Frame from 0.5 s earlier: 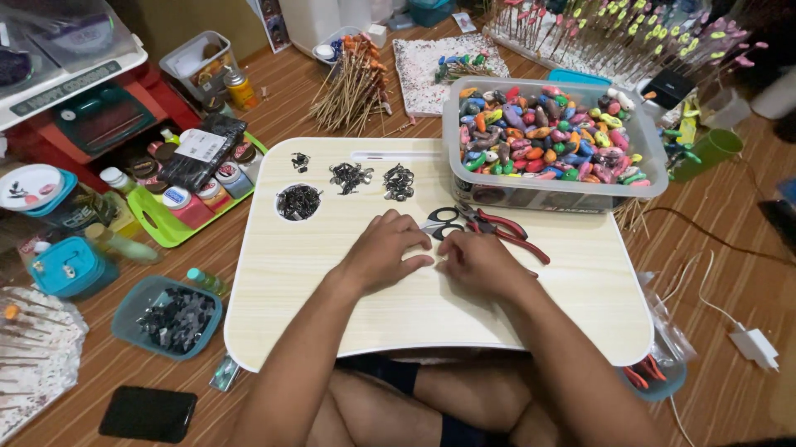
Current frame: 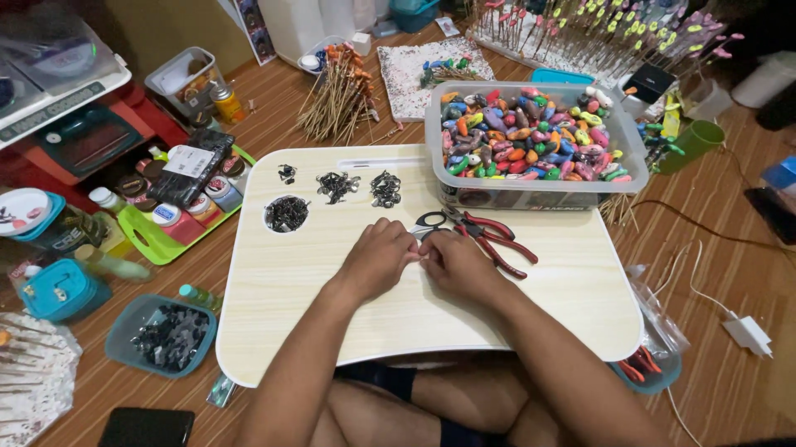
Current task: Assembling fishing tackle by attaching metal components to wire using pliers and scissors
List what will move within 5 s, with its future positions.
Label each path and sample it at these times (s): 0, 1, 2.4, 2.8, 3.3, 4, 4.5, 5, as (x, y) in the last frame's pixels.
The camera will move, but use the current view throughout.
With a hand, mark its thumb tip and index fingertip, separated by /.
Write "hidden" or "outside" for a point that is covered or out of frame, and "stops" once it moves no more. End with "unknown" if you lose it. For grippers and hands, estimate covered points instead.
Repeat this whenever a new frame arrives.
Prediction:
short thin metal wire: (419, 253) hidden hidden hidden hidden (433, 217) (439, 213) (428, 217)
left hand: (417, 256)/(408, 257) (377, 207)/(378, 202) (290, 194)/(284, 198) (294, 177)/(293, 179) (402, 202)/(403, 198) (425, 218)/(425, 212) (418, 219)/(407, 192) (420, 221)/(412, 197)
right hand: (429, 268)/(425, 257) (486, 190)/(497, 169) (465, 193)/(476, 179) (466, 195)/(477, 181) (457, 210)/(459, 195) (439, 224)/(439, 222) (467, 210)/(457, 206) (473, 214)/(462, 214)

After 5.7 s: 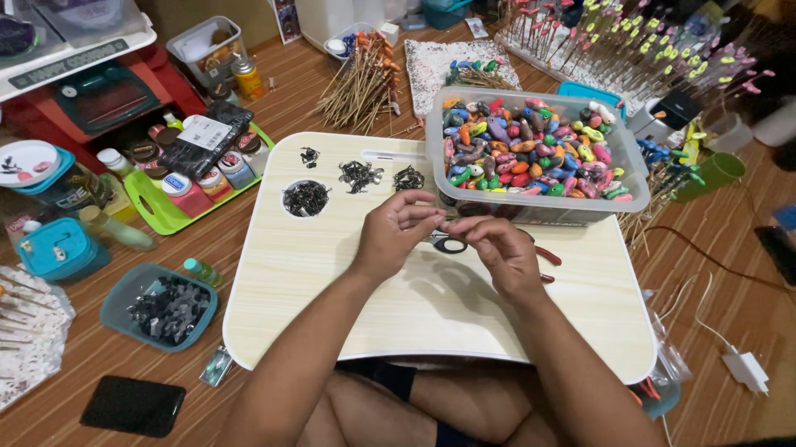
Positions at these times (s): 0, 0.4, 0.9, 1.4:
small black metal swivel: (442, 219) (446, 221) (449, 220) (451, 234)
left hand: (443, 220)/(435, 196) (458, 246)/(451, 204) (446, 224)/(447, 225) (445, 236)/(448, 235)
right hand: (477, 243)/(468, 240) (455, 235)/(449, 233) (466, 228)/(464, 220) (458, 241)/(457, 234)

